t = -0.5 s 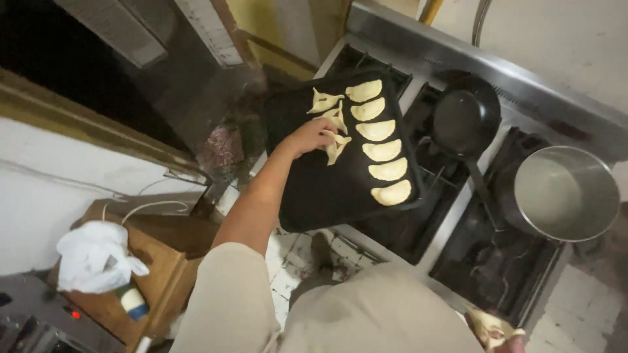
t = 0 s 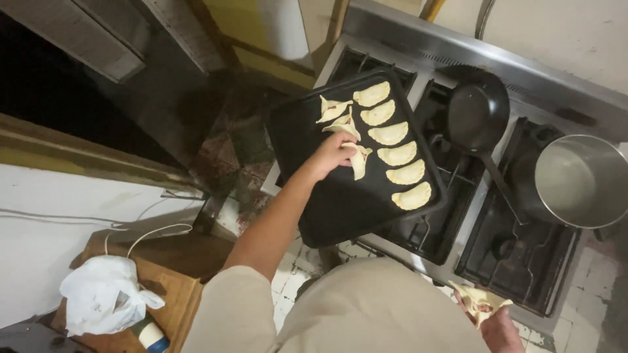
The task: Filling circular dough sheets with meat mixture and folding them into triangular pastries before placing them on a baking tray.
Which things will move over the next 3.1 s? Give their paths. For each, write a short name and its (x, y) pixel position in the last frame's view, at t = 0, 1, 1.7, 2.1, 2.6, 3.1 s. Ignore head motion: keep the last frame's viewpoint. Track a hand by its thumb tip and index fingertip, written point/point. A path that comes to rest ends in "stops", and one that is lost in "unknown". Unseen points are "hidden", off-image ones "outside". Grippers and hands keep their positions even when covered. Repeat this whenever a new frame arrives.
triangular meat pastry: (357, 158) (341, 147) stops
triangular meat pastry: (480, 303) (451, 286) (360, 167) stops
left hand: (354, 148)/(357, 142) (328, 139)/(333, 135) (356, 179)/(355, 167) (344, 174)/(347, 169) (338, 177)/(339, 173) (369, 243)/(375, 241)
right hand: (497, 321)/(492, 314) (468, 285)/(440, 273) (358, 167)/(364, 157) (353, 175)/(365, 152) (371, 185)/(375, 171) (458, 341)/(458, 334)

